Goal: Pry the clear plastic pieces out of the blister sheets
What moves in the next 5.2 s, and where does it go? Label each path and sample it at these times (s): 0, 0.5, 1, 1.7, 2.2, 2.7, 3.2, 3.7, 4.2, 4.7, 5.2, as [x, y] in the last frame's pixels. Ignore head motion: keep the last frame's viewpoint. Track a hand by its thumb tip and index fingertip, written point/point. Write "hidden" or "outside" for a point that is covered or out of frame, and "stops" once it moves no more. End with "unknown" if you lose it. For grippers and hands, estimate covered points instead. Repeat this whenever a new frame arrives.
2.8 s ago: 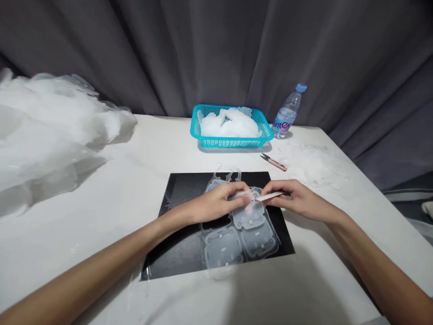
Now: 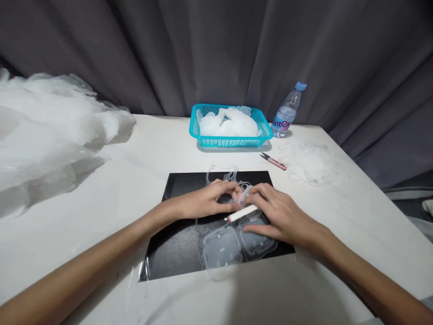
white flat prying tool: [242, 213] [246, 224] [247, 225] [252, 215] [250, 224] [260, 209] [247, 212] [297, 165] [278, 190] [270, 220] [268, 213]
clear square plastic piece: [244, 196] [249, 195] [247, 195] [246, 193] [248, 198] [254, 197] [268, 185] [280, 173] [242, 199] [238, 196] [239, 196]
left hand: [241, 207]/[241, 203] [244, 210]/[246, 198] [251, 214]/[246, 202] [248, 212]/[244, 204] [239, 210]/[242, 202] [233, 203]/[233, 202] [243, 202]/[239, 206] [243, 193]/[236, 186] [249, 198]/[249, 200] [245, 199]/[254, 200] [241, 201]/[246, 198]
right hand: [246, 222]/[246, 205] [248, 213]/[249, 210] [252, 210]/[249, 208] [256, 209]/[259, 209] [253, 214]/[257, 215] [260, 201]/[266, 204] [252, 201]/[251, 200] [289, 163]/[289, 168] [264, 184]/[262, 185] [256, 200]/[254, 198] [254, 195]/[254, 195]

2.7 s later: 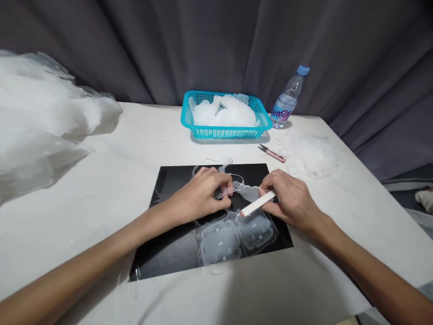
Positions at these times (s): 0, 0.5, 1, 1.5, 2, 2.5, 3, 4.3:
white flat prying tool: [257, 204] [243, 208] [297, 157] [276, 185] [268, 216] [265, 208] [274, 196] [291, 189]
clear plastic blister sheet: [229, 215] [227, 215] [229, 211] [226, 214] [226, 214] [226, 214] [226, 214] [213, 193]
clear square plastic piece: [250, 192] [265, 179] [278, 167] [237, 194] [233, 192] [234, 191] [243, 179] hidden
clear square plastic piece: [256, 229] [256, 229] [256, 229] [256, 229] [256, 229] [256, 229] [256, 229] [233, 206]
clear square plastic piece: [219, 242] [219, 242] [219, 242] [219, 242] [219, 242] [219, 242] [219, 242] [200, 217]
left hand: [228, 199]/[228, 197] [239, 197]/[235, 201] [239, 187]/[231, 180] [245, 194]/[245, 195] [240, 195]/[251, 195] [236, 197]/[241, 193] [244, 203]/[234, 185] [228, 207]/[229, 184]
right hand: [256, 196]/[263, 199] [248, 196]/[247, 195] [288, 155]/[287, 161] [261, 178]/[259, 179] [252, 195]/[250, 194] [251, 190]/[250, 190] [258, 178]/[257, 178] [276, 177]/[256, 186]

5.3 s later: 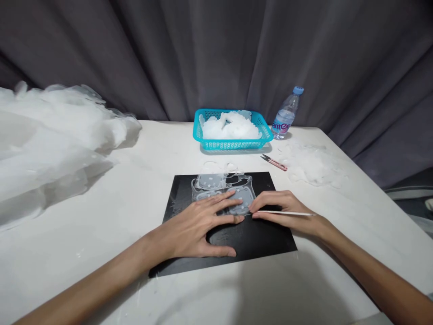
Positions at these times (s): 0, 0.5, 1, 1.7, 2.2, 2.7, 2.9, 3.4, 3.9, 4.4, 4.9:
white flat prying tool: [281, 213] [283, 213] [280, 215] [287, 214] [281, 217] [279, 226] [282, 188] [293, 207] [276, 214] [252, 213] [272, 206]
clear square plastic piece: [240, 200] [240, 200] [240, 200] [240, 200] [240, 200] [239, 199] [245, 182] [241, 184] [227, 211] [233, 218] [233, 214]
left hand: [232, 255]/[246, 220] [237, 258]/[248, 217] [237, 257]/[248, 217] [235, 255]/[248, 216] [235, 255]/[248, 217] [234, 252]/[246, 217] [233, 252]/[247, 218] [227, 199]/[235, 202] [239, 204]/[235, 202] [237, 214]/[239, 216] [236, 215]/[236, 212]
right hand: [256, 215]/[252, 217] [256, 216]/[252, 217] [254, 218]/[249, 220] [265, 215]/[257, 219] [258, 221]/[252, 222] [251, 209]/[241, 204] [257, 177]/[251, 182] [261, 190]/[249, 185] [256, 193]/[241, 190] [242, 207]/[245, 212] [259, 187]/[256, 182]

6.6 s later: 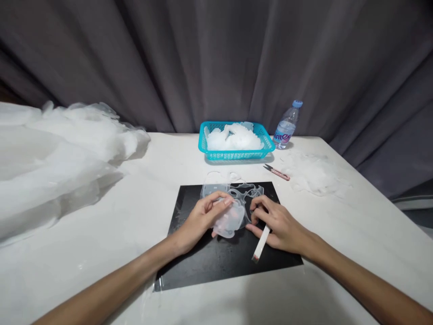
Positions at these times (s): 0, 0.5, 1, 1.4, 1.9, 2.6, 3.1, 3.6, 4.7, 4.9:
white flat prying tool: [261, 244] [258, 241] [288, 229] [272, 224] [269, 229] [274, 228] [270, 231] [271, 235] [273, 240] [264, 247]
clear square plastic piece: [229, 217] [203, 133] hidden hidden hidden hidden hidden hidden hidden hidden
left hand: [232, 200]/[234, 204] [217, 132]/[211, 127] [222, 252]/[235, 233] [225, 258]/[238, 233] [228, 262]/[240, 233] [229, 267]/[240, 233] [230, 266]/[241, 233] [230, 266]/[241, 234] [228, 264]/[241, 233] [226, 256]/[237, 234]
right hand: [250, 225]/[255, 224] [246, 226]/[254, 227] [276, 220]/[250, 218] [243, 225]/[243, 225] [244, 232]/[239, 234] [246, 226]/[244, 228] [246, 233]/[238, 235] [249, 233]/[238, 236] [248, 236]/[237, 235] [242, 234]/[231, 225]

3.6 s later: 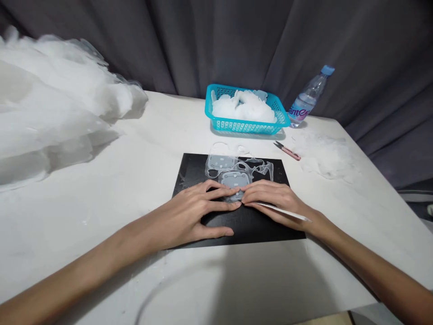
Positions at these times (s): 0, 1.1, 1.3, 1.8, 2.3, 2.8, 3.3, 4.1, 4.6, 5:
white flat prying tool: [277, 209] [278, 214] [267, 220] [262, 231] [272, 218] [270, 226] [315, 176] [252, 217] [231, 190] [244, 168]
clear plastic blister sheet: [237, 170] [237, 170] [237, 170] [238, 170] [238, 170] [238, 171] [241, 170] [231, 169] [225, 167] [229, 169]
clear square plastic piece: [235, 183] [235, 183] [232, 185] [230, 182] [231, 186] [232, 188] [265, 163] [226, 207] [224, 209] [213, 182]
left hand: [232, 234]/[244, 206] [230, 233]/[245, 205] [229, 225]/[241, 206] [234, 197]/[232, 210] [236, 198]/[231, 212] [234, 203]/[229, 213] [228, 195]/[213, 207] [231, 198]/[224, 207] [228, 197]/[221, 207] [215, 173]/[218, 181]
right hand: [253, 206]/[243, 207] [252, 208]/[241, 207] [245, 207]/[234, 197] [242, 207]/[231, 196] [245, 202]/[234, 198] [246, 205]/[236, 198] [282, 160]/[274, 160] [237, 194]/[222, 178] [221, 184]/[228, 189] [228, 170]/[233, 166]

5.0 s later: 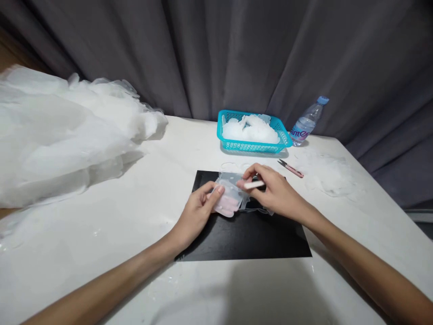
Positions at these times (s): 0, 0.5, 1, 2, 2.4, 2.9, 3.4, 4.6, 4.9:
white flat prying tool: [254, 184] [254, 198] [251, 201] [247, 205] [248, 204] [248, 202] [245, 209] [245, 208] [249, 212]
clear square plastic piece: [228, 197] [221, 187] [218, 196] [223, 207] [221, 203] [224, 209] [224, 213] [224, 220] [228, 224]
left hand: [230, 189]/[230, 196] [231, 194]/[228, 188] [235, 195]/[228, 191] [241, 205]/[235, 200] [240, 204]/[234, 199] [239, 202]/[236, 208] [241, 206]/[234, 219] [237, 212]/[232, 218] [238, 214]/[238, 221]
right hand: [240, 186]/[244, 182] [242, 187]/[239, 171] [237, 193]/[235, 196] [241, 195]/[241, 199] [247, 205]/[240, 204] [244, 211]/[240, 209] [240, 207]/[241, 206] [239, 210]/[242, 211] [241, 213]/[246, 212]

